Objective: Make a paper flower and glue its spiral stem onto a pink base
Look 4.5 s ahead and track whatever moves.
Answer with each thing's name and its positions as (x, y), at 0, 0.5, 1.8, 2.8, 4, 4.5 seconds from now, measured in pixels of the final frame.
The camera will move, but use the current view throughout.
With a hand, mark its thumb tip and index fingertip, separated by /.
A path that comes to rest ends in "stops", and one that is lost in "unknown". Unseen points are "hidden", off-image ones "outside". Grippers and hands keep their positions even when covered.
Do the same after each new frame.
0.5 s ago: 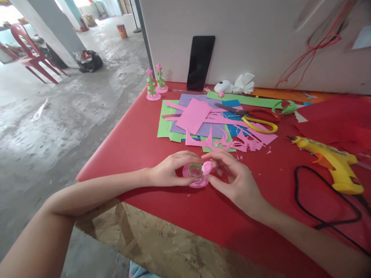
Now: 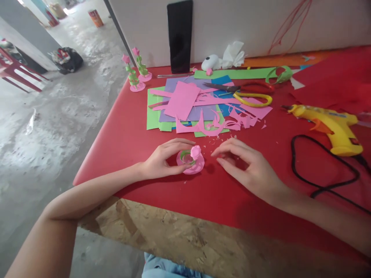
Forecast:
left hand: (190, 167)/(196, 151) (187, 165)/(194, 150) (186, 169)/(195, 146) (187, 167)/(198, 150) (188, 168)/(199, 139) (188, 170)/(199, 142)
right hand: (219, 156)/(213, 158) (215, 175)/(205, 171) (214, 175)/(206, 172) (212, 174)/(208, 176) (190, 156)/(190, 153) (192, 155)/(192, 155)

